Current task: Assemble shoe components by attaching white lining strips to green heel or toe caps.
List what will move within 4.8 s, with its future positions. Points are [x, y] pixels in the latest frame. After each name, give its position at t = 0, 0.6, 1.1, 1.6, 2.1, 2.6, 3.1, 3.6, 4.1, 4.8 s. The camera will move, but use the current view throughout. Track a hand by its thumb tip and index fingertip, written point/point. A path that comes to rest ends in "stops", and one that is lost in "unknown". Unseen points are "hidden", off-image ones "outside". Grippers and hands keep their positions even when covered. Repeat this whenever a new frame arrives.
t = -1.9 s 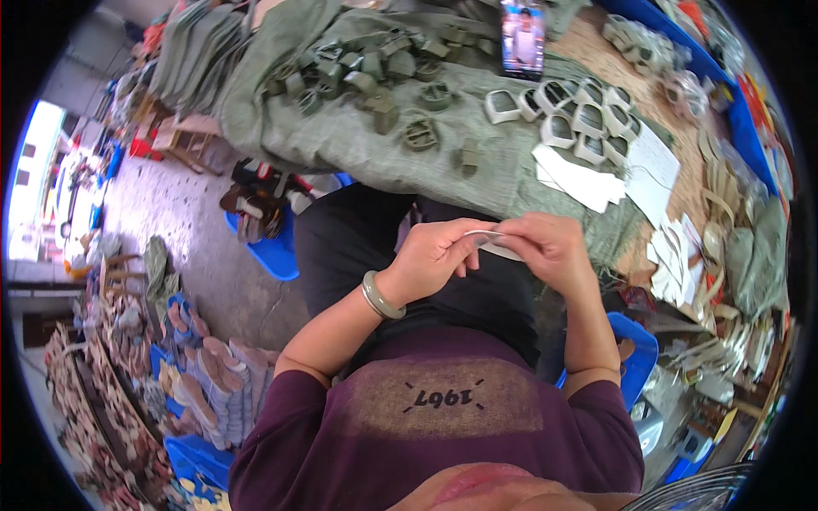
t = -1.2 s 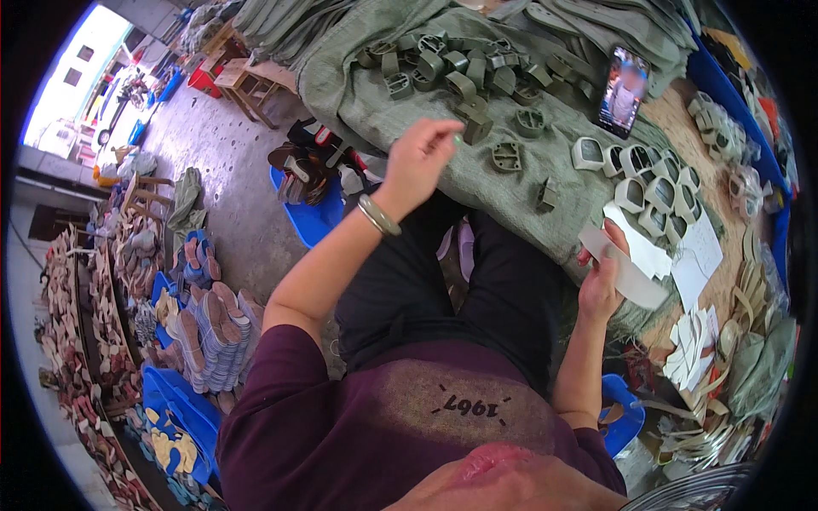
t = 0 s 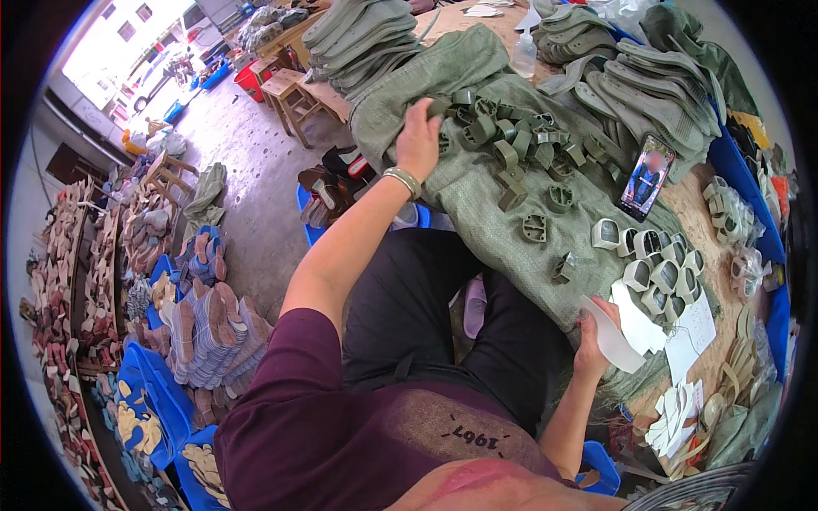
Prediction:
white lining strip: [611, 337] [616, 319] [593, 299] [596, 305] [580, 301] [582, 303] [583, 307] [580, 297] [608, 305] [592, 303]
green plastic heel block: [437, 107] [500, 209] [536, 282] [535, 281] [532, 284] [529, 276] [531, 278] [530, 283] [550, 293] [564, 316]
left hand: [438, 118]/[430, 102] [480, 183]/[515, 187] [517, 237]/[554, 269] [518, 244]/[549, 266] [517, 249]/[545, 271] [534, 269]/[544, 271] [541, 288]/[545, 266] [543, 296]/[543, 266] [556, 318]/[555, 264] [554, 336]/[570, 290]
right hand: [586, 311]/[591, 300] [595, 312]/[594, 296] [579, 291]/[580, 274] [566, 289]/[568, 276] [561, 291]/[565, 277] [556, 291]/[559, 277] [555, 296]/[558, 281] [539, 300]/[556, 278] [601, 308]/[598, 292] [596, 306]/[588, 297]

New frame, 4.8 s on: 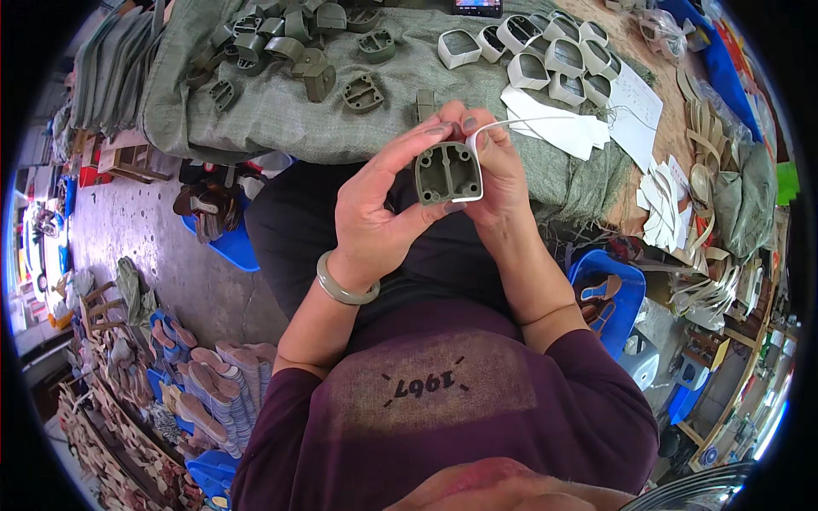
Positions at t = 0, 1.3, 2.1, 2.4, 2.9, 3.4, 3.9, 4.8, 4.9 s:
white lining strip: [476, 138] [430, 181] [444, 200] [410, 188] [399, 172] [404, 172] [404, 189] hidden hidden
green plastic heel block: [447, 174] [400, 175] [415, 205] [399, 195] [397, 176] [403, 176] [403, 193] hidden hidden
white lining strip: hidden hidden hidden hidden [550, 122] [550, 122] [550, 122] [534, 117] [534, 115]
left hand: [454, 203]/[436, 139] [443, 222]/[370, 99] [447, 214]/[423, 177] [425, 212]/[419, 164] [414, 198]/[396, 143] [419, 203]/[406, 148] [406, 205]/[403, 166] [388, 197]/[399, 183] [397, 198]/[408, 186]
right hand: [482, 139]/[466, 134] [438, 172]/[432, 156] [441, 163]/[431, 158] [427, 192]/[422, 177] [409, 194]/[434, 155] [410, 192]/[429, 156] [417, 198]/[424, 189] [552, 133]/[554, 114] [556, 139]/[558, 125]

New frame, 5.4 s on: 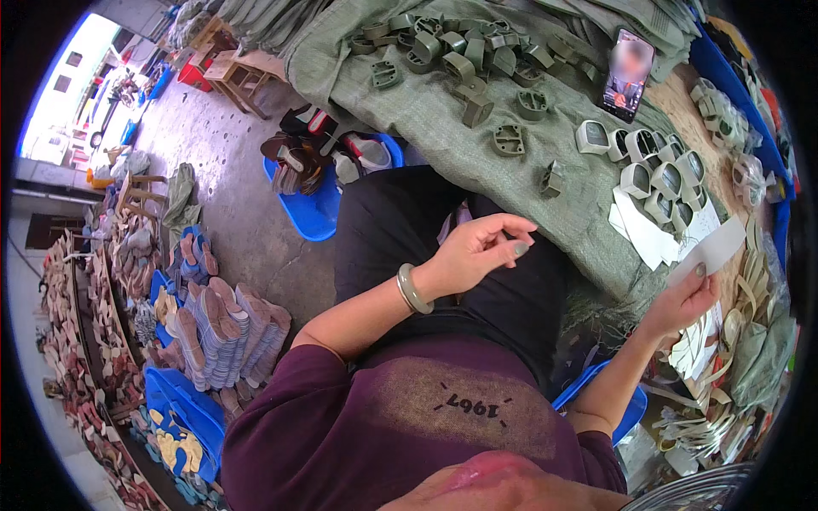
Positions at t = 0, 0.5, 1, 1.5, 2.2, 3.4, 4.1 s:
white lining strip: [709, 253] [559, 215] [643, 242] [644, 251] [639, 253] [627, 253] [591, 268]
left hand: [520, 252]/[533, 231] [490, 191]/[499, 171] [301, 447]/[367, 462] [408, 38]/[431, 19] [412, 47]/[411, 21] [473, 20]/[457, 7] [394, 29]/[384, 19]
right hand: [695, 268]/[705, 263] [547, 262]/[541, 255] [608, 227]/[612, 212] [602, 232]/[612, 221] [594, 227]/[598, 217] [588, 219]/[588, 210] [589, 217]/[589, 207]

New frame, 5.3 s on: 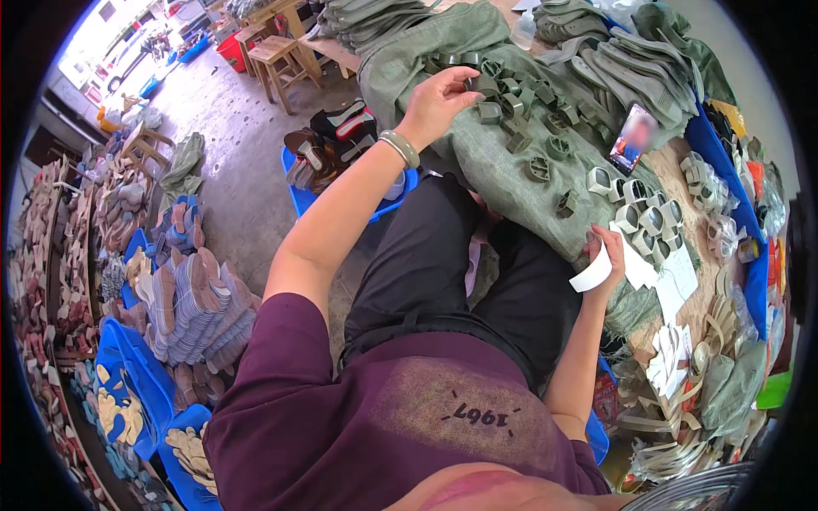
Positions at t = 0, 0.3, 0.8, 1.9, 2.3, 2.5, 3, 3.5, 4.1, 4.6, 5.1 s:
white lining strip: [593, 272] [597, 267] [618, 254] [593, 168] [598, 188] [593, 181] [589, 203] [540, 207] [565, 185] [576, 200] [574, 203]
green plastic heel block: [481, 84] [468, 92] [524, 230] [534, 187] [541, 200] [538, 201] [528, 208] [488, 189] [493, 184] [518, 186] [514, 188]
left hand: [474, 99]/[475, 76] [461, 103]/[458, 79] [529, 253]/[528, 223] [516, 173]/[529, 180] [527, 190]/[530, 194] [524, 187]/[529, 188] [518, 203]/[518, 190] [506, 195]/[503, 181] [477, 165]/[491, 153] [500, 160]/[523, 167] [498, 165]/[523, 179]
right hand: [591, 238]/[593, 226] [592, 234]/[594, 223] [611, 232]/[611, 208] [582, 144]/[564, 129] [590, 163]/[569, 146] [587, 161]/[565, 147] [577, 178]/[562, 158] [524, 185]/[510, 165] [531, 178]/[537, 162] [548, 189]/[549, 177] [543, 190]/[542, 181]

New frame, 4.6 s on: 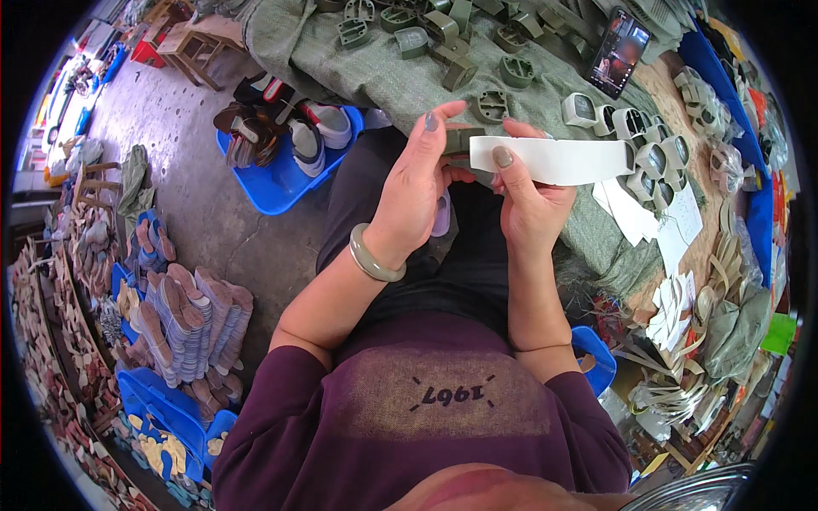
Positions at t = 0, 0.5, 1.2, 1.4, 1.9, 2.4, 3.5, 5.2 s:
white lining strip: [550, 160] [548, 165] [545, 169] [543, 170] [550, 171] [487, 122] [421, 142] [473, 140]
green plastic heel block: [461, 146] [454, 152] [461, 156] [463, 156] [464, 150] [377, 145] [343, 159] [393, 138]
left hand: [425, 116]/[465, 114] [423, 127]/[467, 132] [429, 129]/[469, 134] [442, 134]/[469, 134] [478, 162]/[466, 127] [397, 159]/[371, 100] [349, 181]/[341, 112] [418, 165]/[363, 84]
right hand: [506, 148]/[506, 126] [498, 150]/[495, 134] [499, 155]/[499, 137] [499, 155]/[499, 137] [497, 160]/[501, 142] [425, 151]/[436, 121] [411, 161]/[422, 116] [452, 181]/[465, 120]

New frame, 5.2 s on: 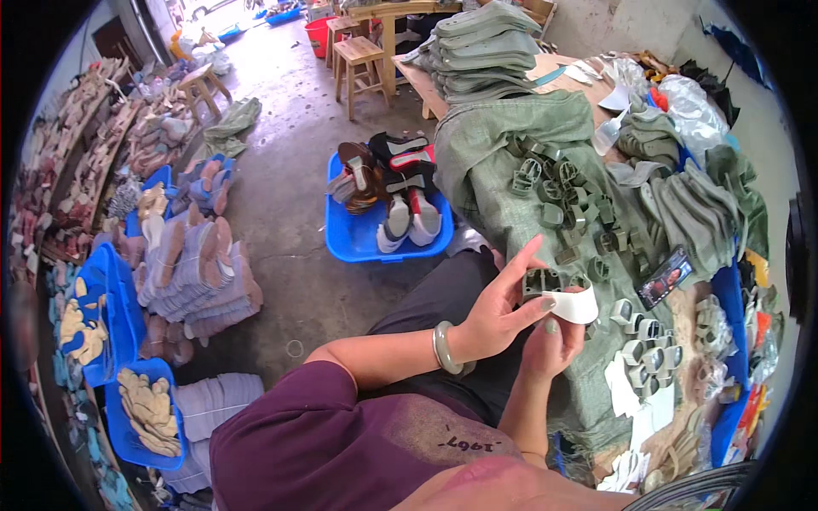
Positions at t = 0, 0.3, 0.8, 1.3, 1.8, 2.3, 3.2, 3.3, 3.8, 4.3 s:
white lining strip: [574, 305] [629, 333] [628, 336] [619, 338] [594, 332] [602, 342] [573, 338] [575, 343] [574, 347] [581, 349]
green plastic heel block: [541, 282] [580, 308] [590, 337] [587, 344] [579, 316] [576, 342] [560, 320] [559, 329] [562, 330] [567, 315]
left hand: [548, 305]/[539, 241] [580, 331]/[576, 260] [584, 361]/[599, 315] [571, 363]/[597, 319] [576, 358]/[579, 293] [568, 368]/[586, 317] [566, 355]/[572, 306] [566, 353]/[573, 313] [564, 367]/[574, 319] [571, 345]/[574, 307]
right hand: [549, 322]/[568, 291] [615, 332]/[612, 318] [624, 338]/[615, 325] [616, 342]/[606, 330] [594, 336]/[594, 326] [612, 342]/[605, 333] [585, 342]/[591, 332] [592, 340]/[595, 331] [589, 342]/[594, 334] [592, 361]/[594, 354]

